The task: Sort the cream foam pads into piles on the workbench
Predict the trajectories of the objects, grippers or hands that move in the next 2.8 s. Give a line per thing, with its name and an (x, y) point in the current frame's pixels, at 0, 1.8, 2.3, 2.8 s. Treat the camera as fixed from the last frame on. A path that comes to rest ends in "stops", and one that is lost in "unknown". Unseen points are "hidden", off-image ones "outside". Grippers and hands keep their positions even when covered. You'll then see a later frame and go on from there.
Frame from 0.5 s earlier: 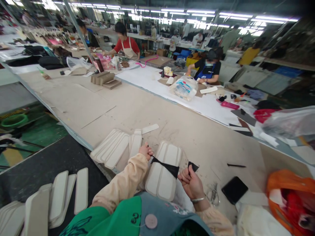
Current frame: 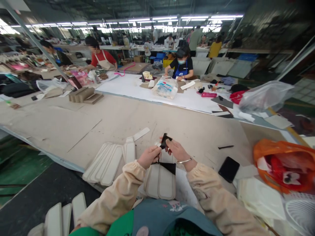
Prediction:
black fabric strip: (166, 164) hidden (155, 172) (154, 169)

